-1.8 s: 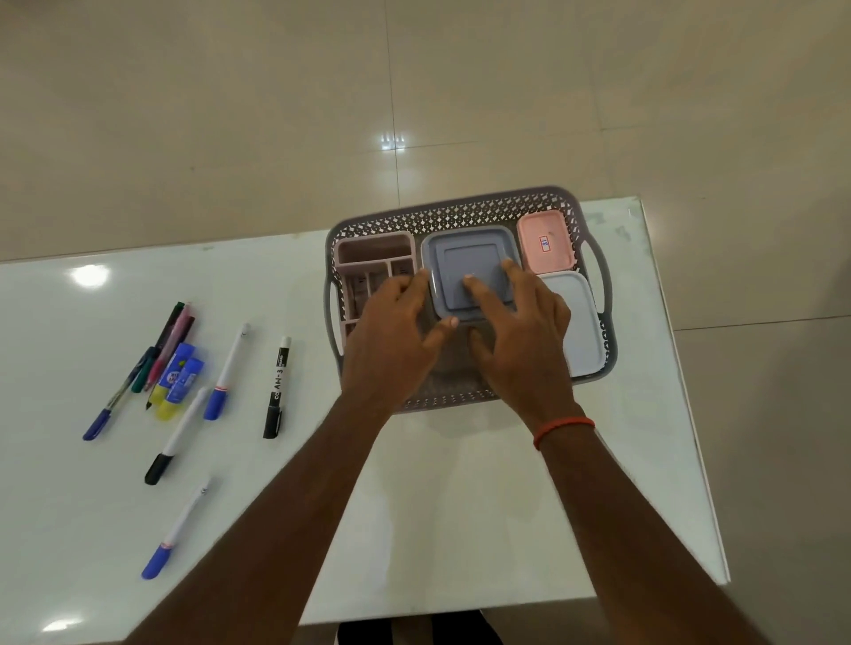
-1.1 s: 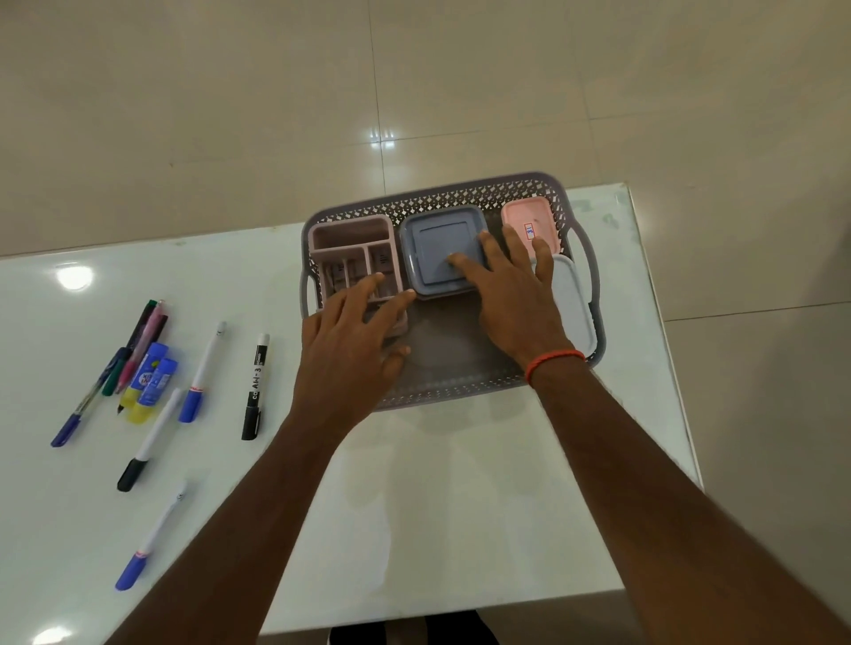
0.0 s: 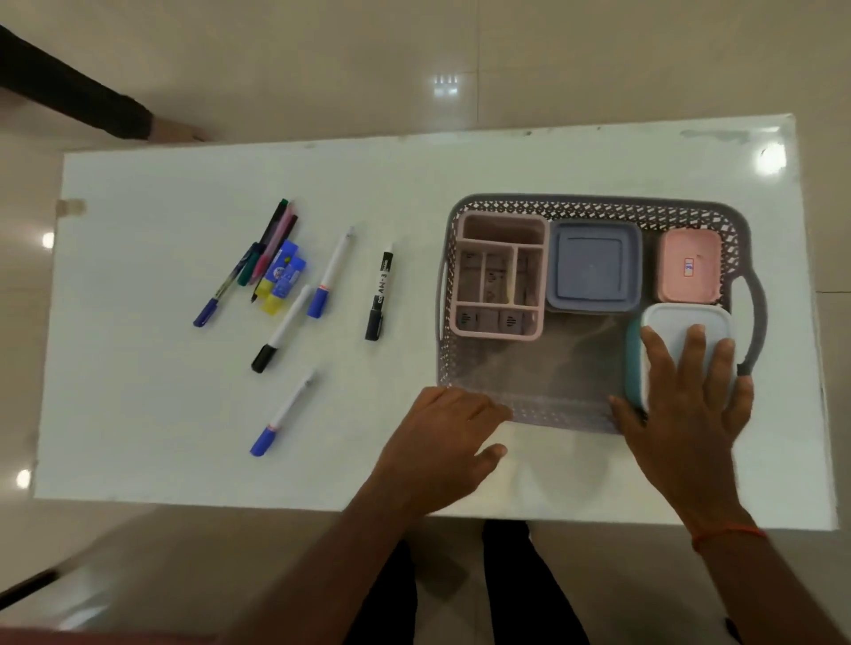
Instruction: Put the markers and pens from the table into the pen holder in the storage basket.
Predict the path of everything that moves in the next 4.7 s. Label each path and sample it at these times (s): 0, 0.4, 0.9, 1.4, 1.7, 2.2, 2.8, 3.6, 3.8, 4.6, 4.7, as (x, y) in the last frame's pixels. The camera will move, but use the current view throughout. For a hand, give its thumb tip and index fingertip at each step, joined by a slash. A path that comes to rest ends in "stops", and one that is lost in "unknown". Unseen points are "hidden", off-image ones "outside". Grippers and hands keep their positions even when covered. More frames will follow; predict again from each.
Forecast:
white marker with blue cap: (331, 274) (331, 274) (331, 274) (318, 274) (351, 289) (318, 333) (376, 350) (484, 378) (496, 386) (501, 402) (501, 402)
labeled marker with black cap: (380, 295) (380, 295) (380, 295) (380, 297) (374, 299) (358, 358) (454, 366) (509, 383) (519, 389) (524, 394) (524, 394)
left hand: (502, 451)/(505, 415) (459, 519)/(473, 487) (333, 376)/(320, 324) (343, 348)/(330, 315) (330, 322)/(314, 323) (304, 367)/(289, 352) (341, 373)/(332, 352) (482, 389)/(492, 366) (493, 401)/(498, 360) (285, 353)/(268, 343) (282, 354)/(260, 346)
right hand: (615, 401)/(662, 343) (584, 465)/(629, 414) (321, 383)/(340, 343) (361, 356)/(372, 338) (362, 346)/(363, 338) (353, 373)/(371, 356) (461, 383)/(475, 347) (517, 388)/(525, 369) (542, 390)/(550, 366) (308, 466)/(286, 422) (295, 468)/(264, 423)

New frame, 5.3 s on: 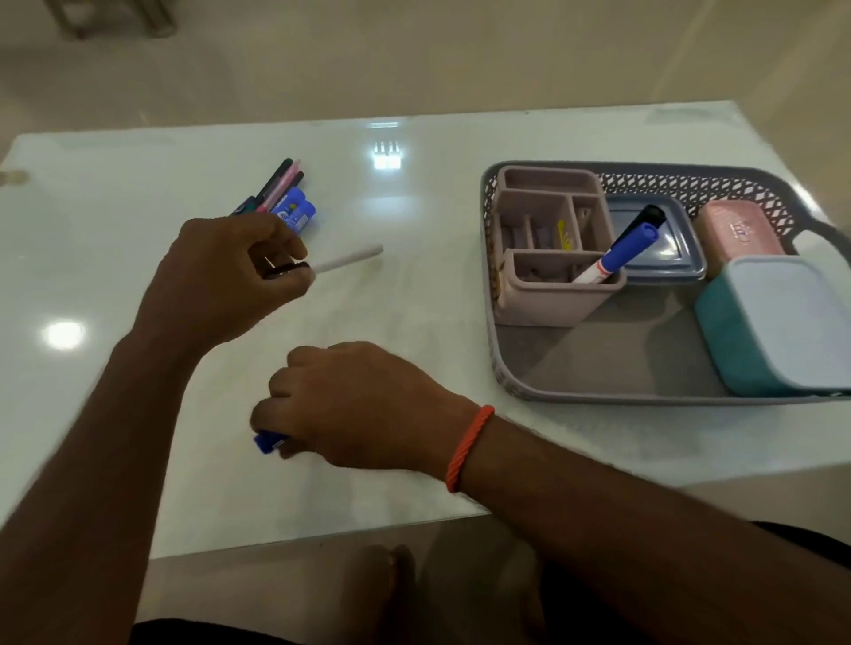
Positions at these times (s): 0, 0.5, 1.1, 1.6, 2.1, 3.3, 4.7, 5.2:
white marker with black cap: (323, 263) (388, 195) (556, 207) (567, 233) (544, 253) stops
white marker with blue cap: (275, 436) (500, 161) (590, 205) (575, 237) (574, 250) stops
blue and yellow glue stick: (286, 205) (286, 205) (286, 205) (286, 205) (286, 205) (348, 236) (442, 148) (528, 169)
blue and yellow glue stick: (300, 217) (300, 217) (300, 217) (300, 217) (300, 217) (353, 262) (561, 97) (567, 193)
left hand: (311, 277)/(299, 252) (387, 143)/(329, 122) (569, 175)/(546, 144) (586, 246)/(583, 179) (547, 259)/(540, 207) (326, 254)/(319, 226) (446, 166)/(428, 148) (543, 161)/(492, 151)
right hand: (284, 435)/(259, 412) (533, 96)/(559, 42) (604, 185)/(626, 149) (594, 258)/(601, 199) (594, 239)/(597, 204) (327, 301)/(334, 266) (574, 87)/(606, 20) (586, 177)/(595, 134)

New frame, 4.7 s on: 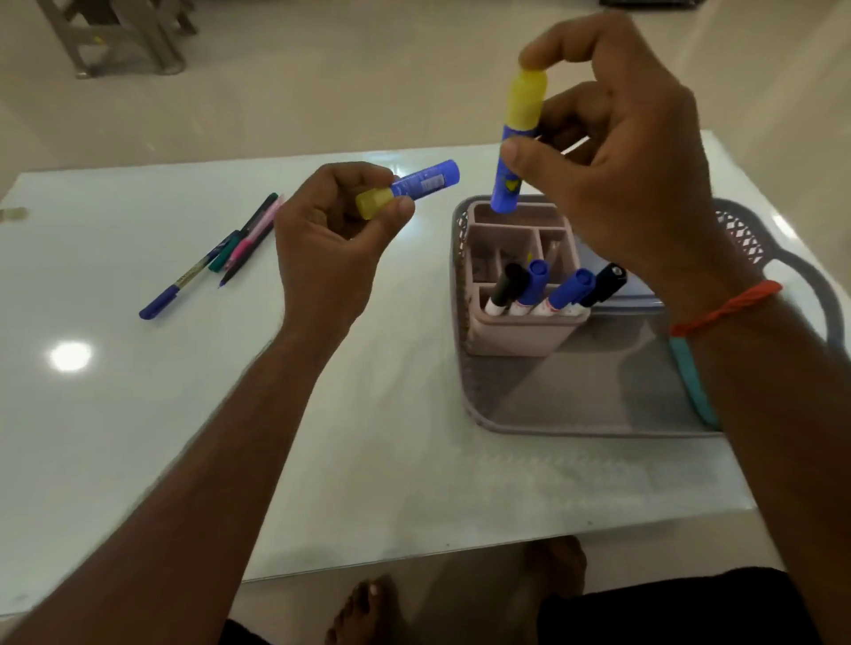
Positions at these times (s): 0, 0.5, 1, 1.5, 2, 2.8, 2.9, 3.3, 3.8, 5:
blue and yellow glue stick: (408, 188) (499, 204) (495, 221) (511, 228) (506, 246) stops
blue and yellow glue stick: (517, 140) (539, 225) (542, 227) (533, 245) (521, 259) stops
green and black pen: (243, 231) (243, 231) (243, 231) (243, 231) (243, 231) (243, 231) (243, 231) (290, 244) (309, 261) (233, 229)
blue-capped ballpoint pen: (190, 275) (190, 275) (190, 275) (190, 275) (190, 275) (190, 275) (190, 275) (173, 304) hidden (224, 244)
pink and black pen pair: (253, 239) (253, 239) (253, 239) (253, 239) (253, 239) (253, 239) (253, 239) (253, 239) (253, 239) (287, 320)
left hand: (409, 206)/(392, 189) (505, 199)/(456, 189) (496, 192)/(476, 163) (515, 213)/(510, 181) (458, 190)/(470, 179) (287, 268)/(238, 229) (280, 264)/(234, 232) (275, 270)/(278, 263) (282, 280)/(290, 274) (201, 233)/(210, 226)
right hand: (519, 135)/(549, 73) (547, 214)/(556, 172) (552, 218)/(556, 177) (547, 243)/(542, 207) (555, 210)/(549, 215) (216, 407)/(232, 400) (222, 407)/(235, 401) (268, 370)/(285, 371) (313, 346)/(326, 328) (304, 319)/(299, 300)

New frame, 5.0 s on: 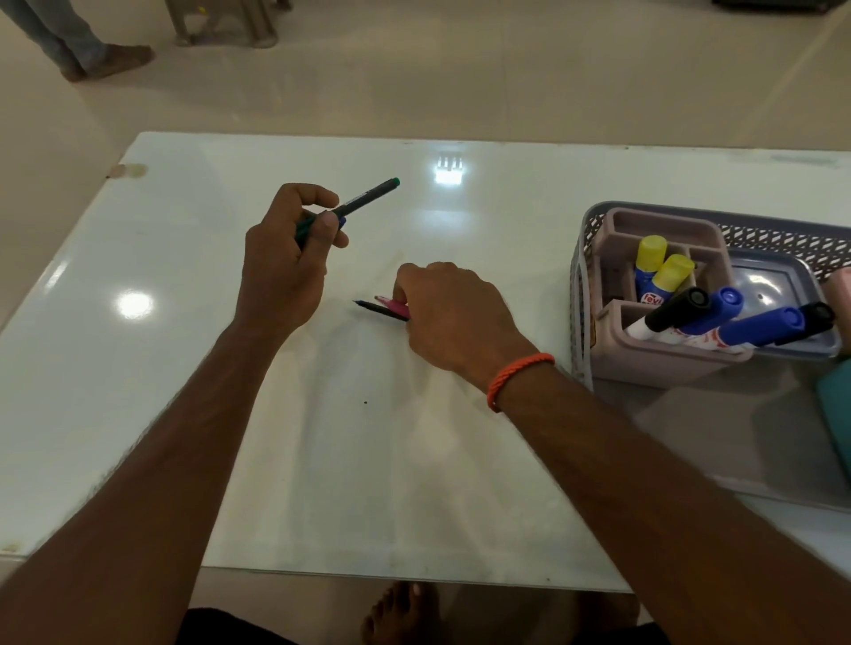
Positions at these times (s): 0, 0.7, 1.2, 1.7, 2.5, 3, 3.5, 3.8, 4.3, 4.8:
green and black pen: (347, 209) (393, 243) (414, 241) (436, 249) (438, 249) (436, 250) (426, 244) (439, 240) (468, 253) (582, 179)
blue-capped ballpoint pen: (338, 223) (363, 252) (368, 231) (386, 237) (386, 240) (384, 241) (376, 233) (375, 222) (409, 242) (413, 225)
pink and black pen pair: (392, 310) (429, 279) (654, 114) (727, 157) (715, 163) (675, 191) (631, 197) stops
left hand: (323, 210)/(331, 204) (393, 249)/(386, 238) (410, 235)/(402, 232) (430, 243)/(423, 240) (432, 244)/(426, 242) (430, 243)/(427, 241) (419, 239)/(413, 228) (423, 231)/(428, 226) (449, 219)/(468, 220) (419, 166)/(447, 164)
right hand: (410, 311)/(405, 290) (437, 283)/(442, 281) (640, 100)/(643, 67) (712, 152)/(713, 123) (750, 101)/(727, 98) (667, 190)/(674, 156) (648, 202)/(630, 159) (714, 80)/(709, 50) (485, 279)/(476, 200) (577, 197)/(640, 32)

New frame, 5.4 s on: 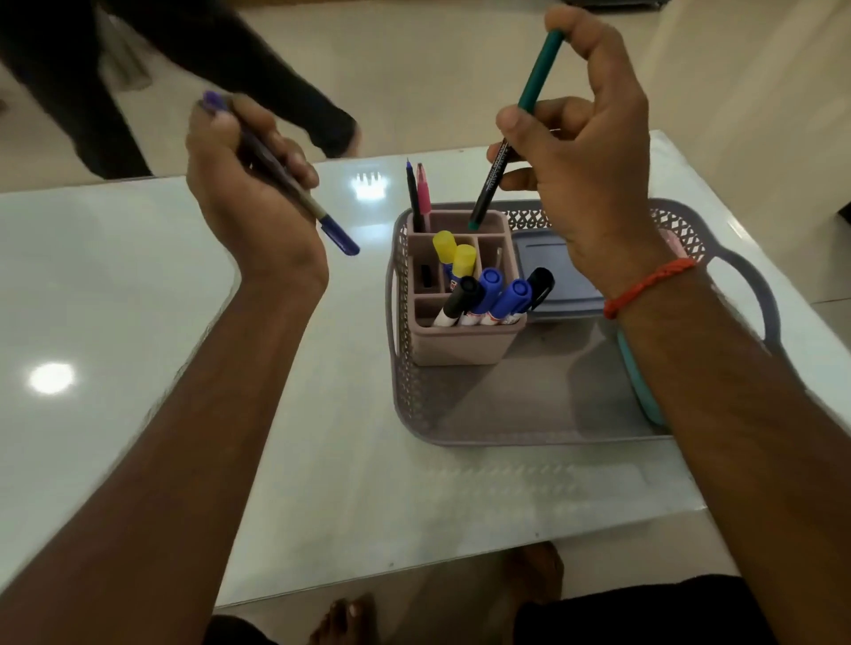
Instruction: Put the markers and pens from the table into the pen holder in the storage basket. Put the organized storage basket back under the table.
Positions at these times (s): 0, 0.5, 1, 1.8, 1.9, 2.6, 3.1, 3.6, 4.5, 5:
gray perforated storage basket: (582, 326) (582, 326) (582, 326) (582, 326) (579, 326) (482, 302) (444, 246) hidden hidden hidden
gray square lidded box: (558, 273) (558, 273) (558, 273) (558, 273) (558, 273) (477, 251) (431, 200) outside hidden hidden
white marker with blue cap: (507, 303) (507, 303) (507, 303) (507, 303) (507, 303) (400, 277) (308, 213) hidden hidden hidden
labeled marker with black cap: (535, 290) (535, 290) (535, 290) (535, 290) (535, 290) (419, 266) (330, 192) hidden hidden hidden
white marker with black cap: (457, 303) (457, 303) (457, 303) (457, 303) (457, 303) (359, 276) (272, 229) hidden hidden hidden
white marker with blue cap: (483, 295) (483, 295) (483, 295) (483, 295) (483, 295) (377, 266) (280, 199) hidden hidden hidden
blue and yellow glue stick: (447, 253) (447, 253) (447, 253) (447, 253) (447, 253) (357, 230) (283, 176) hidden hidden hidden
blue and yellow glue stick: (463, 265) (463, 265) (463, 265) (463, 265) (463, 265) (373, 236) (305, 198) hidden hidden hidden
green and black pen: (516, 129) (536, 140) (459, 210) (459, 210) (459, 210) (371, 193) (297, 134) hidden hidden hidden
blue-capped ballpoint pen: (281, 174) (406, 154) (431, 196) (431, 196) (431, 196) (338, 181) (249, 120) hidden hidden hidden
pink and black pen pair: (419, 197) (419, 197) (419, 197) (419, 197) (419, 197) (333, 184) (252, 127) hidden hidden hidden
left hand: (242, 126)/(278, 128) (388, 131)/(373, 103) (410, 166)/(382, 130) (402, 252)/(393, 303) (399, 254)/(393, 302) (302, 236)/(314, 260) (241, 212)/(247, 234) unknown
right hand: (517, 116)/(561, 31) (547, 124)/(585, 57) (492, 187)/(488, 140) (673, 245)/(728, 237) (680, 258)/(746, 281) (619, 222)/(647, 263) (594, 145)/(621, 198) unknown

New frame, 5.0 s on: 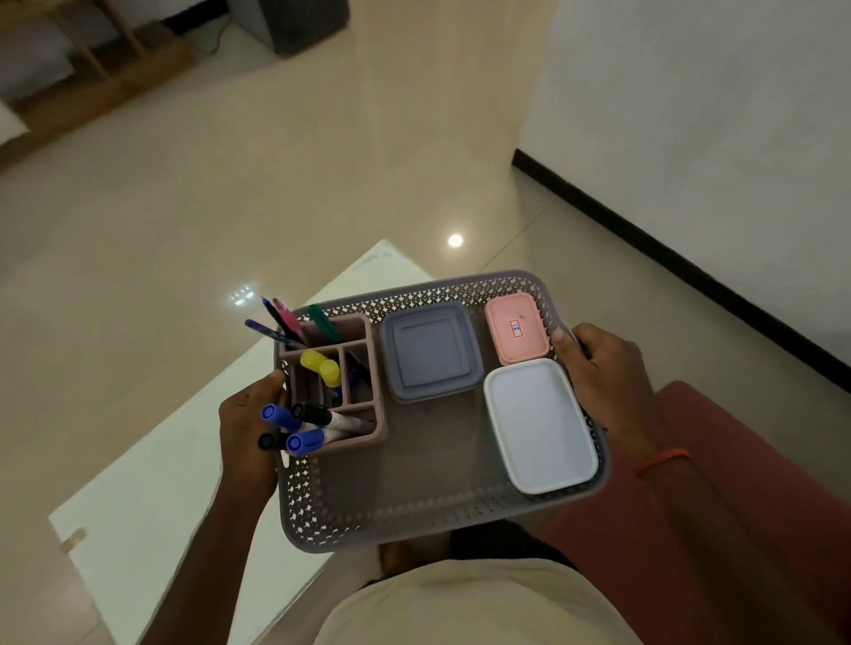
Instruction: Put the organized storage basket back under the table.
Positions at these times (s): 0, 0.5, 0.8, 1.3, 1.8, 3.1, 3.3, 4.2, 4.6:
gray perforated storage basket: (436, 410) (562, 338) (597, 290) (625, 205) (682, 140) (597, 53) (580, 49) (497, 8) outside
gray square lidded box: (431, 351) (582, 278) (617, 233) (638, 151) (686, 89) (586, 17) (569, 15) outside outside
white marker with blue cap: (318, 439) (479, 325) (521, 266) (557, 180) (632, 124) (569, 53) (555, 53) (486, 10) outside
labeled marker with black cap: (331, 420) (493, 312) (535, 256) (568, 170) (639, 115) (569, 48) (554, 47) (481, 7) outside
white marker with black cap: (275, 440) (444, 319) (490, 257) (529, 173) (608, 123) (552, 59) (539, 59) (476, 19) outside
white marker with blue cap: (289, 420) (458, 301) (502, 242) (540, 160) (614, 110) (551, 46) (537, 47) (472, 7) outside
blue and yellow glue stick: (314, 362) (477, 261) (520, 213) (553, 137) (611, 91) (536, 35) (522, 37) (450, 6) outside
blue and yellow glue stick: (331, 379) (490, 279) (531, 228) (563, 151) (623, 100) (549, 39) (535, 40) (462, 5) outside
green and black pen: (324, 324) (501, 227) (544, 178) (574, 104) (626, 56) (538, 5) (522, 7) outside outside
blue-capped ballpoint pen: (274, 334) (465, 220) (515, 170) (548, 94) (608, 50) (525, 5) (510, 8) outside outside
pink and black pen pair: (286, 321) (484, 208) (533, 158) (563, 82) (622, 36) outside outside outside outside
left hand: (288, 374)/(299, 389) (420, 277)/(444, 285) (462, 234)/(492, 233) (502, 168)/(522, 170) (561, 117)/(587, 130) (504, 67)/(525, 72) (493, 69)/(515, 72) (429, 31)/(453, 39) (368, 20)/(390, 23)
right hand: (567, 329)/(590, 364) (697, 294)/(708, 330) (731, 246)/(733, 280) (745, 166)/(745, 188) (776, 90)/(775, 110) (641, 4)/(642, 21) outside/(621, 15) outside outside

